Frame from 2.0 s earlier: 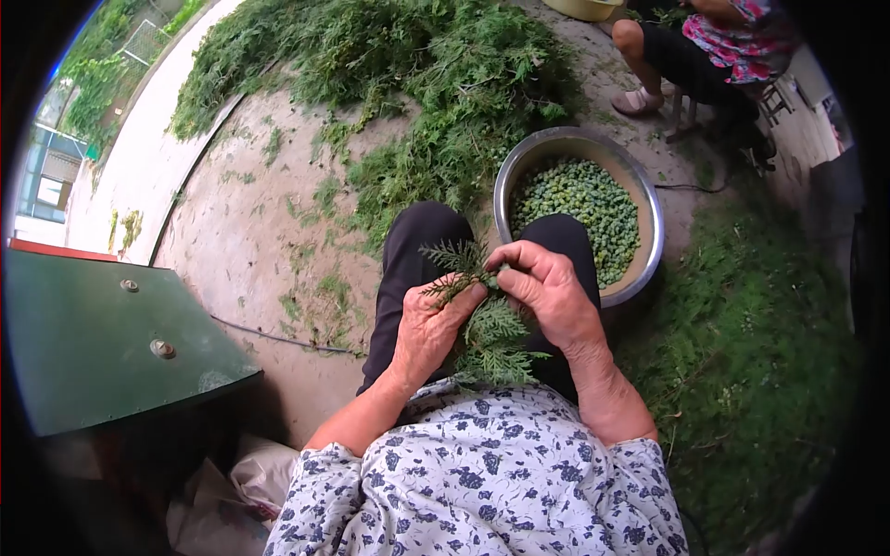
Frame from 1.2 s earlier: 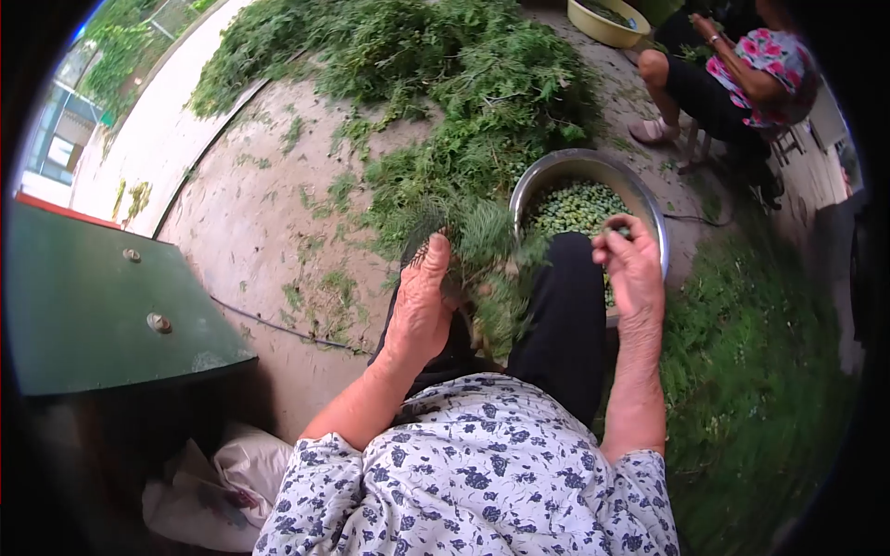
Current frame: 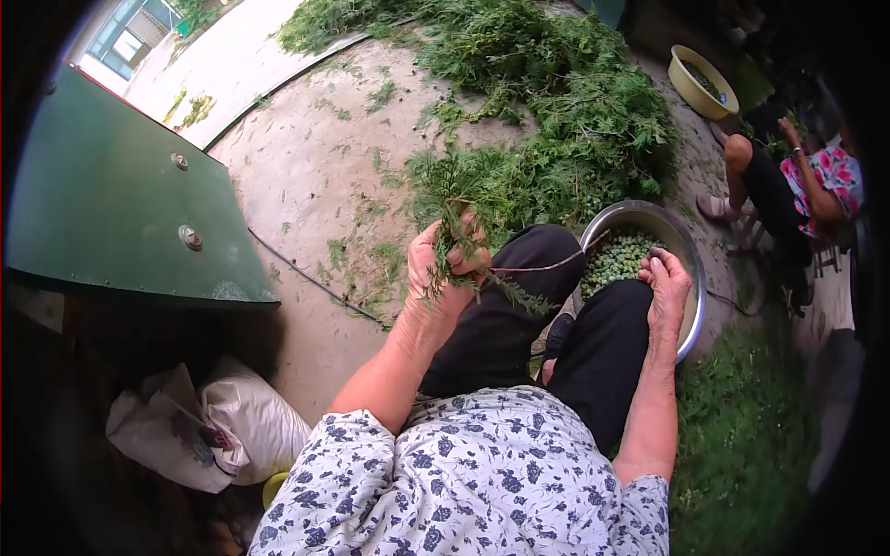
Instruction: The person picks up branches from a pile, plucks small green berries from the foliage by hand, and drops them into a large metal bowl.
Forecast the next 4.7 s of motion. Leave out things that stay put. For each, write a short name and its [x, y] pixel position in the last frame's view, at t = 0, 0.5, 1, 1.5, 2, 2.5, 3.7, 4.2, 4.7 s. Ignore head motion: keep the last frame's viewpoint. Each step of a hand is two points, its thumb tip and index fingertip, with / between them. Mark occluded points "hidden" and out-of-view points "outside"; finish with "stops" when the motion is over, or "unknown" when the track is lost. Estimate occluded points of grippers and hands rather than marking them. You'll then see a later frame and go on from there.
short cypress sprig: [466, 250] [391, 355] hidden hidden hidden hidden hidden hidden hidden
long forked cypress branch: hidden hidden hidden hidden hidden [530, 179] [514, 149] [557, 107] [598, 80]
left hand: [442, 210]/[451, 217] [393, 349]/[388, 350] outside [531, 183]/[538, 172] [540, 136]/[548, 135] [641, 239]/[641, 235] [621, 167]/[619, 161] [585, 98]/[585, 97] [513, 75]/[517, 76]
right hand: [656, 258]/[652, 248] [656, 269]/[652, 258] [646, 267]/[644, 258] [666, 272]/[664, 264] [660, 246]/[656, 239] [547, 238]/[543, 236] [543, 141]/[545, 151] [602, 81]/[607, 92] [656, 78]/[644, 81]

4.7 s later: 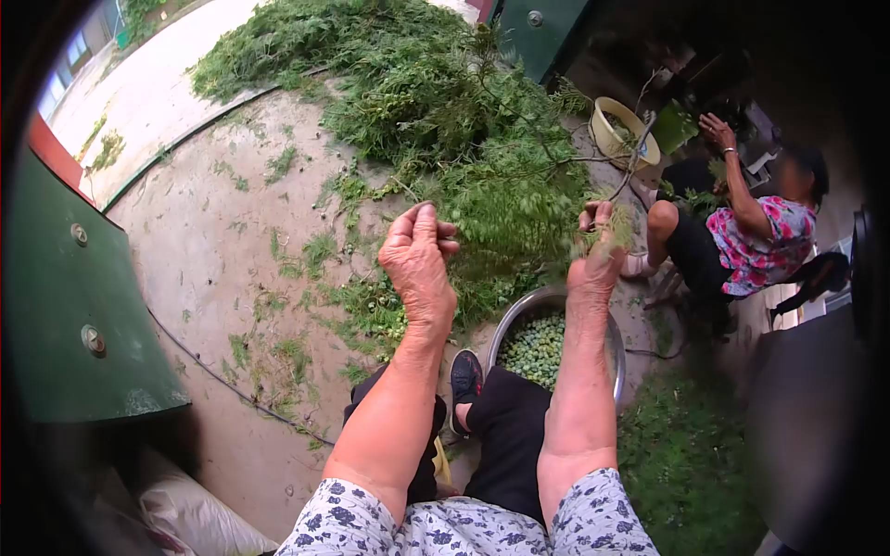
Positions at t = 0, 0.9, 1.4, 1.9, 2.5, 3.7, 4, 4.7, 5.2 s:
long forked cypress branch: [535, 208] [534, 245] [509, 239] [493, 252] [480, 284] stops
small sprig with green berries: hidden [488, 163] [451, 171] [446, 170] [517, 199] [496, 212] [491, 215] [504, 220] [485, 204]
left hand: [429, 207]/[433, 206] [479, 194]/[469, 175] [464, 194]/[469, 195] [446, 186]/[453, 187] [511, 215]/[512, 219] [492, 219]/[485, 231] [492, 221]/[489, 227] [503, 229]/[496, 240] [494, 221]/[492, 224]
right hand: [605, 201]/[589, 202] [588, 246]/[565, 227] [546, 227]/[534, 225] [537, 230]/[530, 224] [529, 213]/[532, 204] [541, 205]/[538, 199] [514, 210]/[505, 209] [534, 206]/[516, 212] [560, 209]/[554, 206]

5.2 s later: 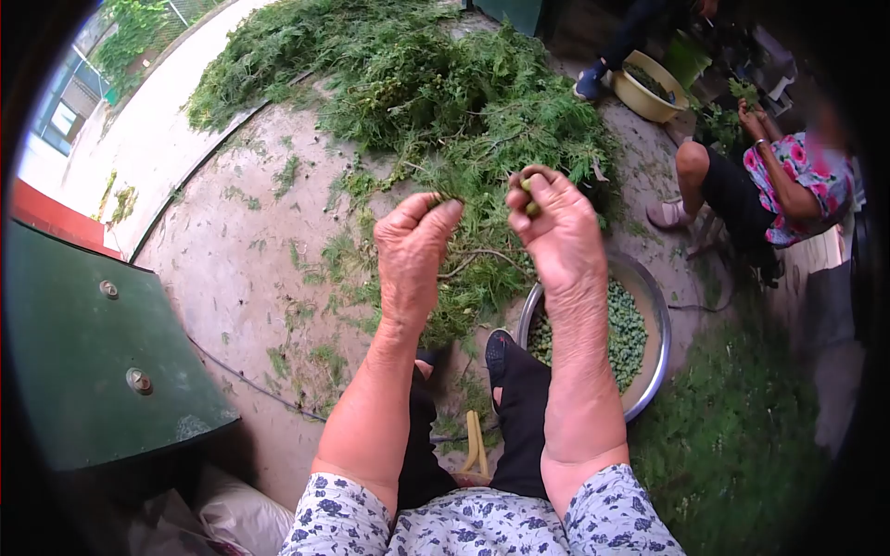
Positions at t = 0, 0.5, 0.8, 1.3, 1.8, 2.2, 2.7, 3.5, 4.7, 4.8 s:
long forked cypress branch: [480, 267] [480, 267] [511, 289] [531, 260] [528, 307] [509, 360] [479, 386] [469, 424] [459, 385] [461, 380]
small sprig with green berries: [445, 192] [399, 198] [401, 167] hidden hidden hidden hidden hidden hidden hidden
left hand: [459, 209]/[458, 213] [404, 203]/[405, 209] [396, 182]/[405, 184] [541, 112]/[568, 168] [370, 458]/[365, 437] [472, 470]/[496, 461] [487, 446]/[489, 436] [487, 454]/[473, 447] [434, 404]/[435, 396] [422, 397]/[424, 393]
right hand: [539, 178]/[531, 175] [683, 306]/[683, 296] [638, 338]/[635, 323] [551, 348]/[527, 325] [589, 362]/[590, 359] [508, 394]/[498, 391] [502, 422]/[497, 430] [498, 465]/[499, 453] [691, 376]/[707, 360] [678, 375]/[695, 360]

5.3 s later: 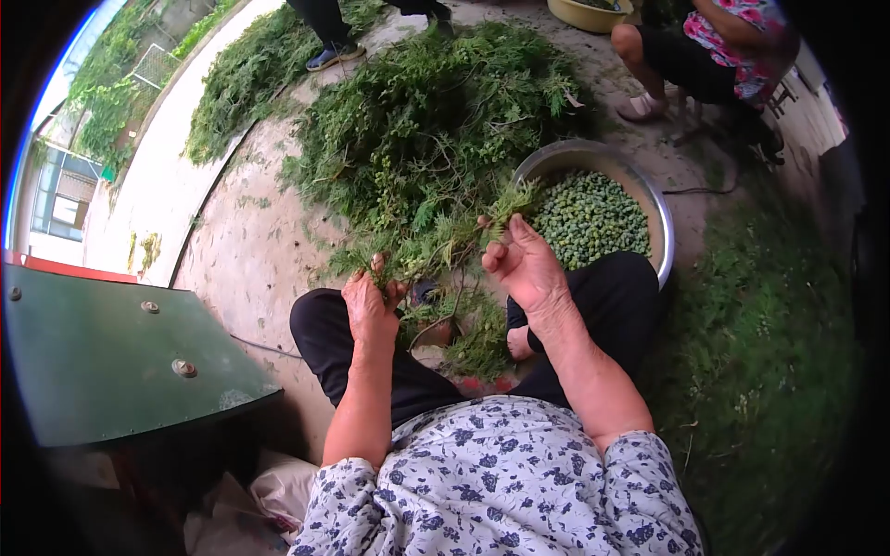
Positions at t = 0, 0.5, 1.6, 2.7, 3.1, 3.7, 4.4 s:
long forked cypress branch: [448, 264] [442, 277] [439, 298] [449, 313] [451, 311] [447, 314] [448, 320]
left hand: [373, 261]/[375, 258] [422, 262]/[419, 248] [435, 280]/[438, 280] [452, 295]/[453, 297] [449, 291]/[451, 295] [435, 281]/[437, 292] [434, 288]/[432, 293]
right hand: [514, 221]/[501, 222] [445, 253]/[449, 261] [462, 265]/[459, 273] [467, 271]/[461, 285] [475, 263]/[463, 273] [478, 269]/[470, 264] [516, 238]/[510, 243]

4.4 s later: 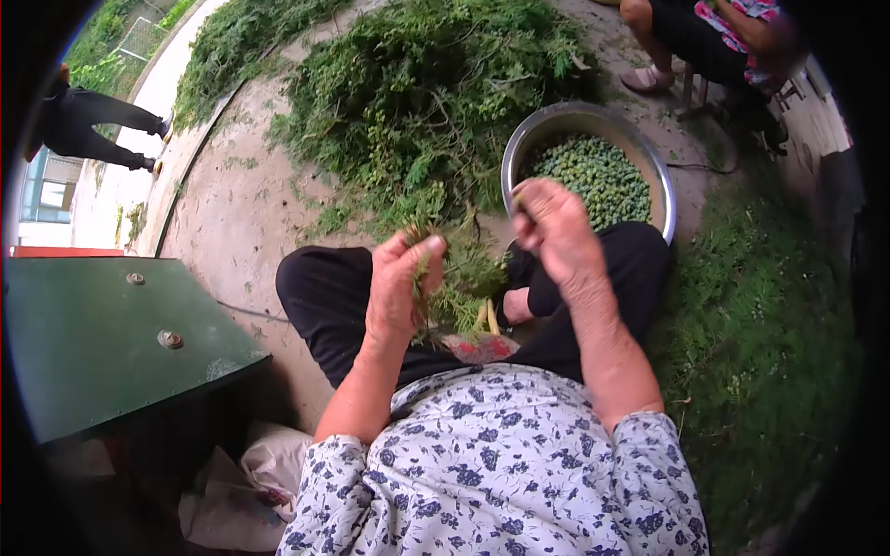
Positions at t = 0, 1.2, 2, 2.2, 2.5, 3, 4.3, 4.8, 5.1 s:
long forked cypress branch: [452, 275] [453, 256] [450, 221] [445, 225] [434, 242] [437, 269] [457, 258] [462, 263] [463, 263]
left hand: [437, 239]/[434, 244] [306, 138]/[326, 116] [458, 278]/[455, 262] [455, 284]/[456, 263] [466, 274]/[463, 270] [448, 274]/[447, 276] [452, 285]/[451, 291] [445, 283]/[445, 283] [449, 286]/[451, 290]
right hand: [527, 189]/[519, 194] [469, 222]/[465, 226] [462, 181]/[468, 182] [462, 179]/[467, 182] [453, 189]/[452, 203] [461, 268]/[458, 255] [538, 208]/[534, 203] [511, 236]/[498, 222] [503, 244]/[497, 233]

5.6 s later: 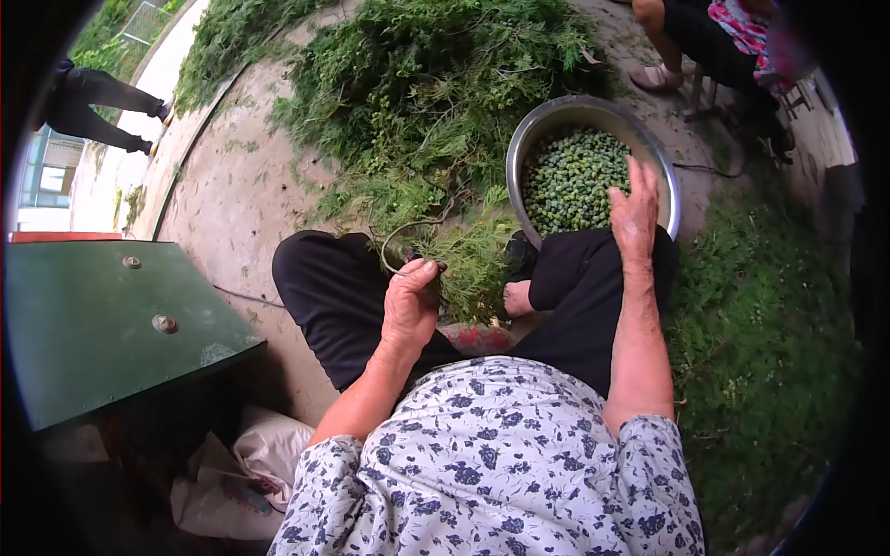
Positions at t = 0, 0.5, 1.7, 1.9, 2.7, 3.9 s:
long forked cypress branch: [452, 250] [459, 254] [452, 245] [460, 250] [490, 280] [488, 287]
left hand: [431, 265]/[428, 258] [432, 263]/[438, 255] [410, 237]/[422, 241] [425, 245]/[433, 246] [494, 262]/[494, 253] [482, 265]/[481, 267]
right hand: [618, 188]/[624, 162] [507, 236]/[502, 218] [522, 229]/[517, 223] [525, 229]/[524, 217] [506, 236]/[499, 232] [504, 238]/[501, 233]

